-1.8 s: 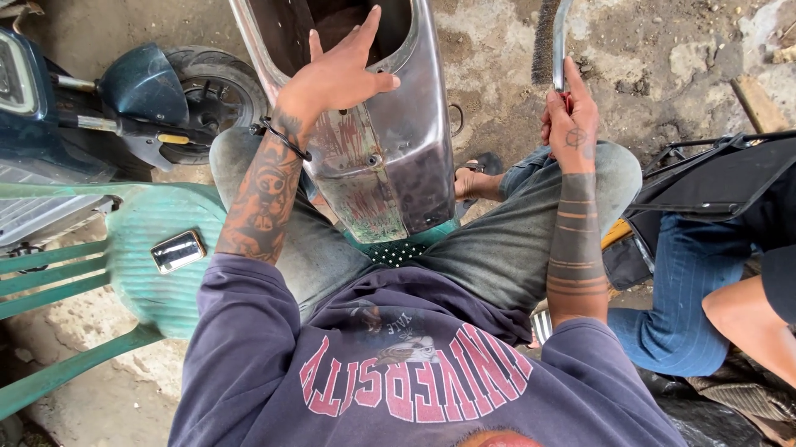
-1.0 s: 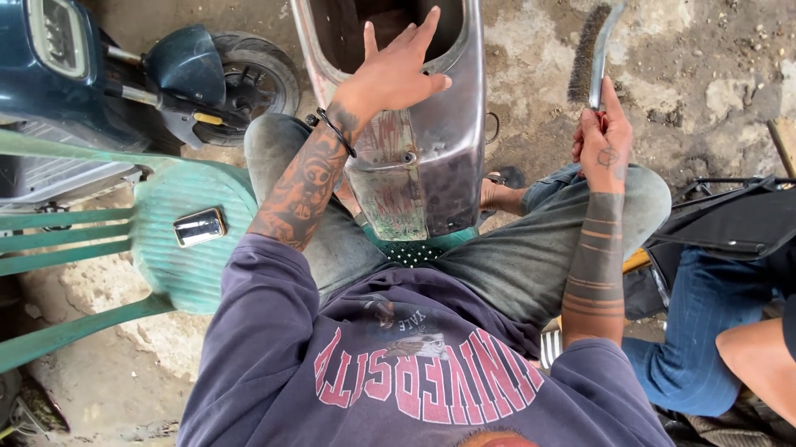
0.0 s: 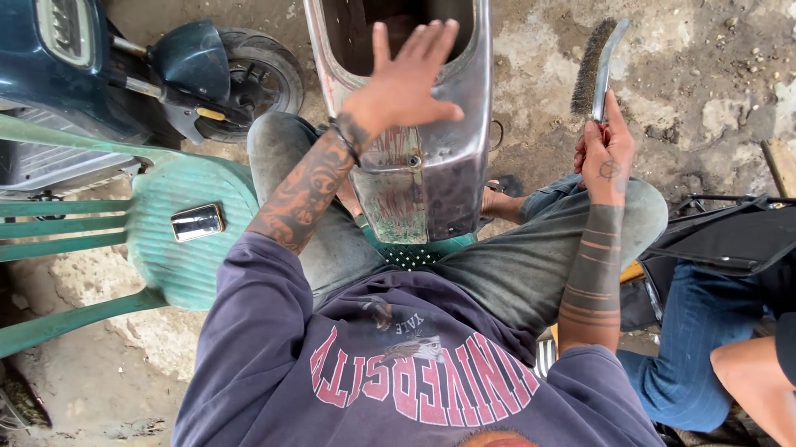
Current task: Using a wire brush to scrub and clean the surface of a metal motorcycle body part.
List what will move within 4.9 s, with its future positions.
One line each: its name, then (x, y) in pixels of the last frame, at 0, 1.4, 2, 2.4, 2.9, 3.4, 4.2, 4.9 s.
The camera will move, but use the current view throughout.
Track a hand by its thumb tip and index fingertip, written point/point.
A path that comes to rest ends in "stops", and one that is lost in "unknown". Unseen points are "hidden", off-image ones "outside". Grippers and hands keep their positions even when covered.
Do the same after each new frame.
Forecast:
wire brush with red handle: (599, 96) (603, 98) (603, 93) (604, 95) (598, 93) (604, 102) (593, 95) (589, 119)
left hand: (463, 113)/(456, 24) (515, 65)/(522, 31) (499, 146)/(494, 134) (504, 103)/(487, 97) (480, 165)/(489, 144) (506, 37)/(501, 20) (395, 134)/(417, 111) (332, 139)/(331, 113)
right hand: (590, 123)/(611, 91) (592, 122)/(617, 91) (591, 122)/(613, 88) (591, 121)/(615, 89) (587, 121)/(609, 88) (593, 123)/(615, 91) (585, 119)/(602, 91) (566, 153)/(608, 108)

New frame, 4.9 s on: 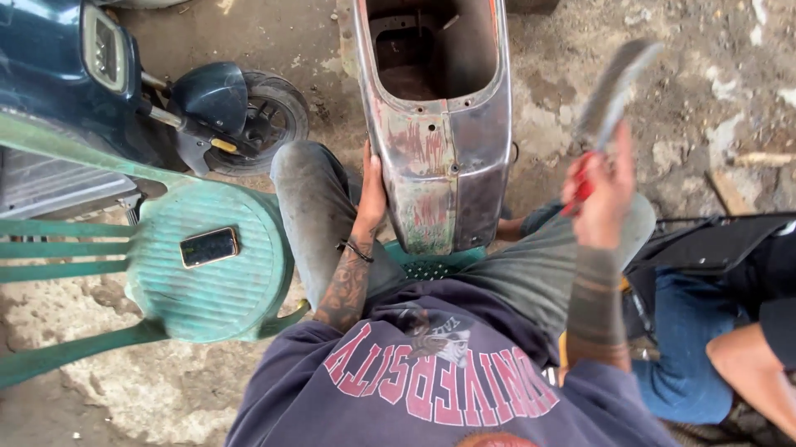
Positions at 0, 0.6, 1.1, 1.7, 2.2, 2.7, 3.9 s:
wire brush with red handle: (606, 128) (513, 129) (536, 126) (518, 149) (485, 111) hidden hidden
left hand: (377, 153)/(367, 135) (380, 164)/(364, 148) (393, 175)/(363, 149) stops
right hand: (589, 156)/(619, 119) (518, 180)/(521, 144) (530, 148)/(532, 124) (528, 197)/(535, 155) (486, 123)/(480, 137) (500, 125)/(501, 115) (512, 126)/(500, 110)

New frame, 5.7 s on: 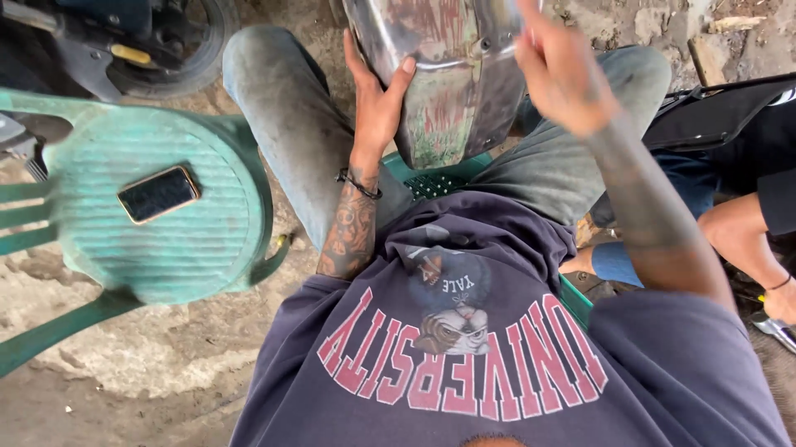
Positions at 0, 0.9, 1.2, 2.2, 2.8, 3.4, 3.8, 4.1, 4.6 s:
wire brush with red handle: hidden outside (608, 12) (613, 9) outside outside outside outside outside
left hand: (409, 66)/(347, 30) (396, 75)/(327, 40) (427, 61)/(444, 14) outside outside outside outside outside outside
right hand: (526, 34)/(540, 32) outside (600, 35)/outside (608, 37)/outside outside outside outside (534, 3)/outside outside

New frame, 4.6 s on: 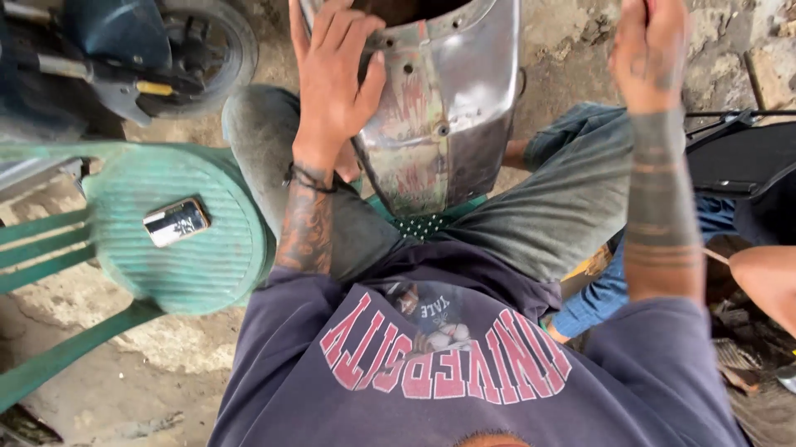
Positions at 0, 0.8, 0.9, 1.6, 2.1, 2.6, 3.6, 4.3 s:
wire brush with red handle: (539, 35) (624, 42) (628, 40) (581, 62) (510, 43) (494, 53) (485, 68) (476, 88)
left hand: (381, 61)/(388, 27) (461, 96)/(484, 55) (469, 92)/(491, 46) (387, 136)/(383, 92) (372, 137)/(327, 84) (370, 131)/(318, 81) stops
right hand: (642, 7)/(621, 6) (610, 67)/(641, 31) (613, 65)/(644, 31) (576, 101)/(596, 44) (530, 122)/(516, 77) (532, 122)/(522, 74) (525, 123)/(525, 74) (532, 167)/(520, 157)

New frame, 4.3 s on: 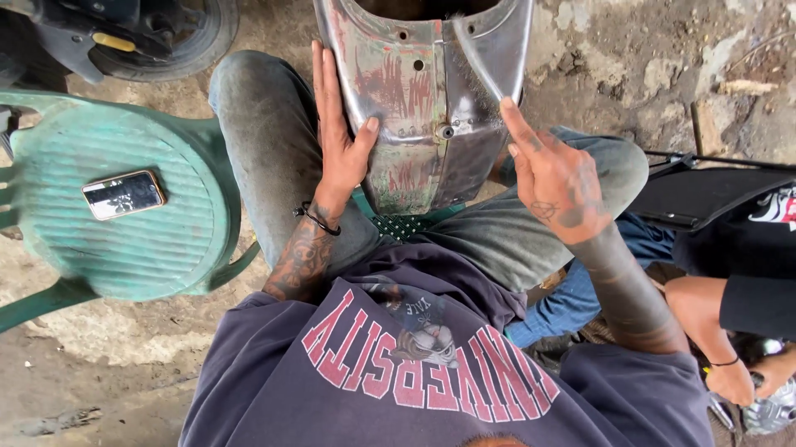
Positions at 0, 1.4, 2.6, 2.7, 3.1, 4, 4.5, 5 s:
wire brush with red handle: (490, 84) (554, 98) (547, 88) (532, 100) (532, 95) (526, 93) (519, 101) (519, 103)
left hand: (373, 115)/(326, 53) (384, 158)/(329, 112) stops
right hand: (535, 170)/(522, 159) (571, 149)/(564, 115) (575, 145)/(563, 108) (573, 147)/(560, 110) (570, 143)/(556, 107) (565, 148)/(549, 113) stops

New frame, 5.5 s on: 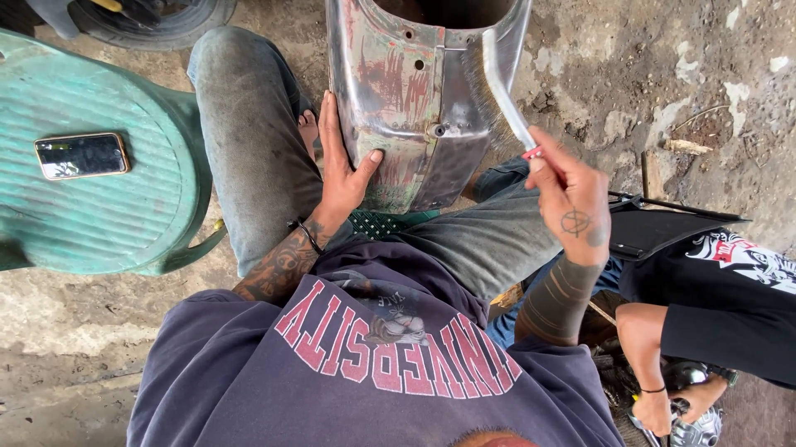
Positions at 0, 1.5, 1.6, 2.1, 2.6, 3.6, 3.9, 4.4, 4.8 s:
wire brush with red handle: (510, 112) (533, 101) (527, 101) (523, 110) (512, 115) (479, 84) (478, 149) (474, 152) (465, 119)
right hand: (543, 160)/(535, 125) (561, 150)/(552, 117) (556, 154)/(547, 120) (563, 155)/(552, 121) (553, 158)/(541, 124) (498, 144)/(494, 102) (494, 200)/(495, 161) (489, 206)/(492, 167) (474, 179)/(481, 141)

